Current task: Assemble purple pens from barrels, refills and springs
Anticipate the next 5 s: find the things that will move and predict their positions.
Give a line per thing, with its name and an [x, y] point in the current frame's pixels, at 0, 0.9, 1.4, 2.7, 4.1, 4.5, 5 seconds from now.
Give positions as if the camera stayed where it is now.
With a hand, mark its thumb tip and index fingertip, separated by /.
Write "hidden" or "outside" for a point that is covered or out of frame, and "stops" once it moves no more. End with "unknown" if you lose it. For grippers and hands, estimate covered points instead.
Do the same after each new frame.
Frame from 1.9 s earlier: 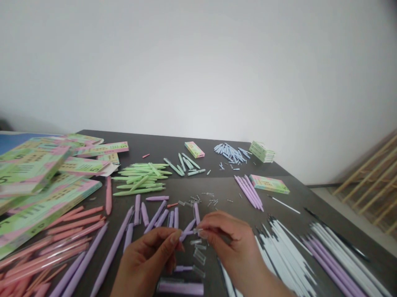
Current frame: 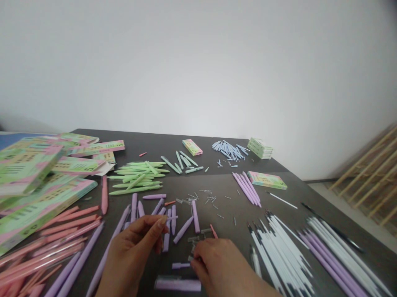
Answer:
small purple pen plunger: [171, 218] [162, 215] [174, 224] [184, 236] [162, 213] [175, 225] [179, 230]
clear plastic pen button cap: hidden [182, 201] [189, 217] [189, 234] hidden hidden hidden
clear plastic pen button cap: [179, 200] [179, 200] [179, 200] [179, 200] [179, 201] [189, 215] [190, 224]
left hand: [166, 220]/[167, 229] [161, 216]/[161, 224] [169, 224]/[171, 236] [180, 239]/[183, 244] [160, 215]/[162, 222] [170, 226]/[171, 237] [173, 232]/[176, 241]
right hand: [197, 265]/[195, 271] [188, 203]/[185, 202] [191, 213]/[192, 212] [190, 227]/[192, 250] [180, 202]/[181, 198] [184, 213]/[190, 215] [190, 230]/[190, 226]

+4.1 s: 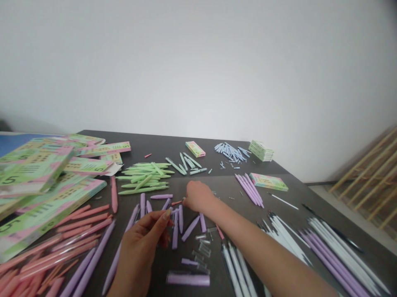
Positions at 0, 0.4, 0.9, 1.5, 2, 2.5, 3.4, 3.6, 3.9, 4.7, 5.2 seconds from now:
small purple pen plunger: [172, 211] [186, 222] [190, 226] [192, 229] [195, 233] [195, 234] [194, 240] [199, 233] [206, 222] [232, 202] [222, 216]
purple pen barrel with clear clip: [188, 279] [188, 279] [188, 279] [188, 279] [188, 279] [188, 279] [188, 279] [188, 279] [188, 279] [191, 283] [197, 266]
clear plastic pen button cap: [185, 200] [200, 213] [202, 221] [198, 228] [200, 232] [201, 233] hidden hidden hidden hidden hidden
left hand: [171, 213]/[172, 219] [182, 222]/[183, 233] [185, 228]/[187, 237] [187, 230]/[189, 240] [190, 232]/[191, 244] [190, 234]/[192, 244] [195, 237]/[194, 255] [195, 239]/[197, 264] [169, 214]/[158, 244] [185, 271]/[187, 261] [199, 268]/[196, 278]
right hand: [186, 202]/[187, 198] [195, 211]/[199, 212] [202, 226]/[200, 223] [196, 234]/[193, 230] [201, 234]/[195, 247] [200, 234]/[196, 251] [195, 246]/[190, 249] [196, 247]/[189, 254] [211, 220]/[205, 224] [228, 200]/[229, 196] [221, 212]/[212, 204]

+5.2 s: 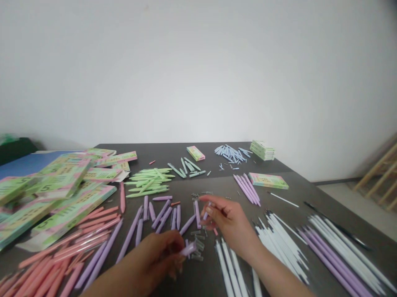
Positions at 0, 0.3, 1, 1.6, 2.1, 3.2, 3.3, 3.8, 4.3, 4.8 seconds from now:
small purple pen plunger: [207, 211] [197, 224] [203, 210] [209, 201] [208, 204] [186, 229] [186, 230] hidden hidden hidden
purple pen barrel with clear clip: [184, 252] [177, 239] [177, 225] [176, 270] [179, 261] stops
purple pen barrel with clear clip: [174, 219] [174, 219] [174, 219] [174, 219] [174, 221] [172, 213] [172, 214] [180, 221] [174, 220] [166, 211]
left hand: [186, 255]/[184, 264] [180, 231]/[180, 238] [174, 233]/[181, 218] [158, 275]/[171, 270] [175, 228]/[170, 228] [178, 217]/[167, 197] [180, 218]/[166, 199] [187, 225]/[178, 207] [173, 222]/[173, 210] [163, 217]/[164, 207]
right hand: [205, 208]/[199, 202] [195, 231]/[192, 232] [204, 215]/[198, 216] [211, 206]/[206, 205] [210, 208]/[203, 207] [191, 235]/[185, 236] [191, 236]/[185, 237] [187, 241]/[191, 244] [210, 203]/[206, 204] [237, 196]/[228, 194]

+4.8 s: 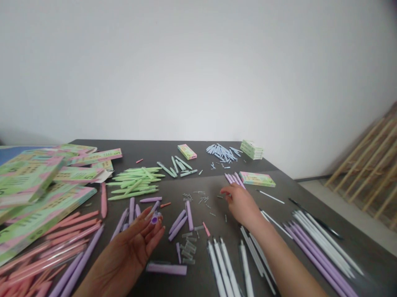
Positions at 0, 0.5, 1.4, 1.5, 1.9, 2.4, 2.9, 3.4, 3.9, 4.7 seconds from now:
purple pen barrel with clear clip: [154, 214] [156, 215] [164, 227] [166, 229] [169, 233] [170, 237] [167, 234] [166, 232] [160, 225] [159, 228]
white pen refill: hidden hidden [245, 234] [246, 234] [248, 238] [184, 255] [171, 246] [168, 240] [163, 229] [164, 232]
small metal spring: hidden hidden hidden hidden hidden hidden hidden hidden [211, 210] [175, 242]
left hand: [151, 222]/[152, 210] [150, 227]/[153, 206] [161, 230]/[163, 216] [163, 231]/[165, 217] [169, 234]/[169, 222] [173, 237]/[169, 227] [172, 238]/[169, 225] [164, 232]/[165, 221] [155, 227]/[156, 220] [158, 229]/[156, 221]
right hand: [229, 196]/[220, 194] [250, 196]/[246, 198] [250, 238]/[249, 236] [249, 237]/[249, 240] [243, 230]/[245, 239] [184, 261]/[177, 259] [170, 246]/[168, 245] [168, 258]/[171, 230] [213, 215]/[214, 216] [185, 246]/[176, 250]

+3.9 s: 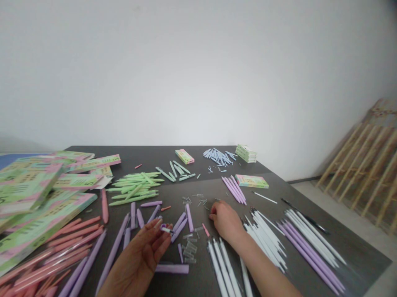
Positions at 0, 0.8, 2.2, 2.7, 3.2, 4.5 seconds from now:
purple pen barrel with clear clip: [163, 227] [163, 229] [169, 233] [157, 223] [158, 224] [151, 226]
white pen refill: [166, 230] [167, 233] [172, 236] [161, 225] stops
small metal spring: [210, 212] [180, 238] [179, 239] [169, 226] [169, 228] hidden
left hand: [158, 229]/[159, 222] [162, 230]/[160, 222] [167, 232]/[166, 226] [154, 224]/[155, 218] [157, 224]/[156, 219] [157, 226]/[154, 220]
right hand: [212, 217]/[212, 217] [189, 241]/[182, 244] [176, 244]/[169, 241] [200, 224]/[189, 224] [186, 226]/[178, 226] [190, 232]/[180, 227]

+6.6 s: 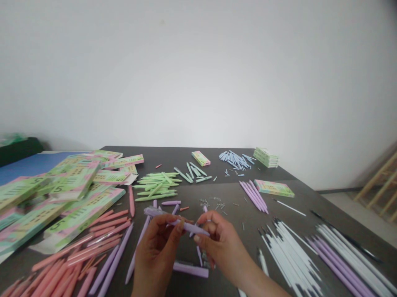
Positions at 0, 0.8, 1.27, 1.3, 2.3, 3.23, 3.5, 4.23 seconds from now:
purple pen barrel with clear clip: [163, 216] [171, 216] [176, 212] [176, 213] [154, 235] [158, 229] [177, 206] [249, 187]
tapered purple pen front section: [197, 229] [191, 237] [192, 238] [192, 238] [168, 286] [170, 273] [192, 232] hidden
left hand: [186, 227]/[180, 223] [189, 229]/[184, 225] [189, 223]/[187, 210] [189, 223]/[186, 207] [157, 208]/[167, 219] [156, 207]/[182, 221] unknown
right hand: [194, 233]/[197, 230] [192, 236]/[196, 253] [193, 242]/[191, 252] [191, 245]/[192, 250] [179, 271]/[167, 292] outside [192, 247]/[190, 237] [249, 197]/[252, 194]

